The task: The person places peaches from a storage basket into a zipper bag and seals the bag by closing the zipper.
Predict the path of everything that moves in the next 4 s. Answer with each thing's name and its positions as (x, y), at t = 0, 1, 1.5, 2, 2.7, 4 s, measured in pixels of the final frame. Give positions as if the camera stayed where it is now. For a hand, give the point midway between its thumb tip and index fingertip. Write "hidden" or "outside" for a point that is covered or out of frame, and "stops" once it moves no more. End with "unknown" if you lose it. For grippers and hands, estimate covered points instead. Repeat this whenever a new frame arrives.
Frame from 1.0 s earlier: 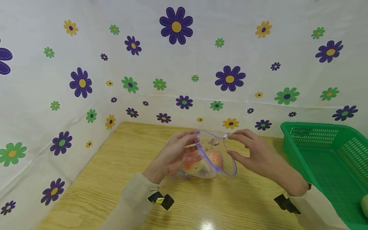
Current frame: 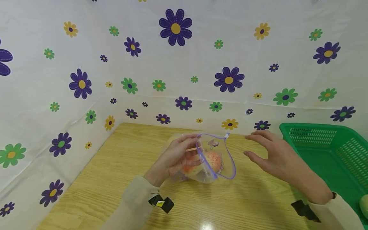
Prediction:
right hand: (236, 145) (253, 146) (262, 147) (269, 148) (277, 150) (301, 150)

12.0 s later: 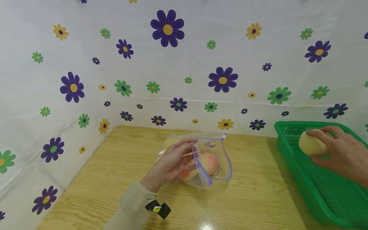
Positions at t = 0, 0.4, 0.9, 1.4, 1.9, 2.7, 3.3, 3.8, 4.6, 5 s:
pale yellow peach with pink blush: (312, 143) (306, 142) (299, 143) (294, 144) (283, 146) (267, 149) (256, 153) (243, 156) (224, 159) (216, 155)
right hand: (297, 146) (290, 144) (285, 146) (280, 147) (264, 149) (249, 152) (240, 155) (230, 159) (213, 162) (206, 159)

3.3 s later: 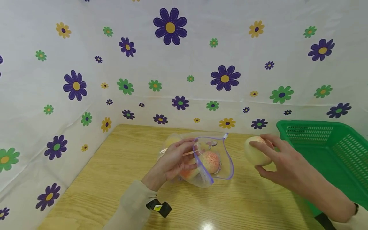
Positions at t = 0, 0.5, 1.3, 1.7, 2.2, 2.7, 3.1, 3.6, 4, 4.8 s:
pale yellow peach with pink blush: (258, 151) (245, 154) (226, 157) (218, 154) (210, 152) (204, 146) (205, 144) stops
right hand: (242, 153) (232, 158) (215, 160) (208, 158) (198, 155) (199, 147) (206, 141) (211, 142) (216, 140) (218, 137)

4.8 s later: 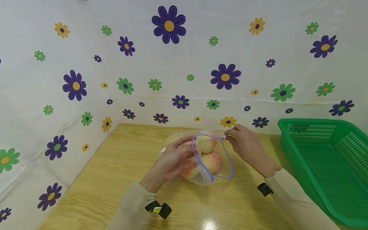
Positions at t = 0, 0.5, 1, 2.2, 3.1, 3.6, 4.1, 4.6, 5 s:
clear zipper bag with purple seal: (199, 160) (201, 155) (207, 148) (210, 145) (205, 152) (206, 153) (207, 156) (207, 159) (207, 161)
pale yellow peach with pink blush: (206, 142) (209, 141) (222, 138) (230, 145) (220, 145) hidden hidden hidden hidden
left hand: (189, 140) (180, 127) (183, 121) (168, 117) (159, 123) (203, 135) (212, 135) (224, 141) (222, 140)
right hand: (218, 137) (226, 134) (237, 125) (251, 119) (244, 130) (239, 136) (235, 140) (231, 142) (227, 143)

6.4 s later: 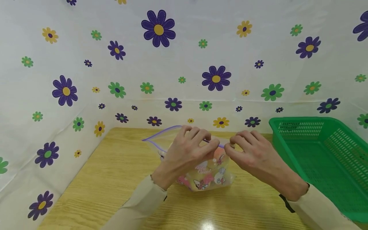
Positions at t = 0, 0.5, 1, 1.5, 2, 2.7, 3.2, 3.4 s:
left hand: (207, 143) (197, 140) (197, 141) (198, 142) (197, 140) (197, 138) stops
right hand: (223, 148) (223, 147) (218, 146) (220, 147) (220, 143) (221, 141) stops

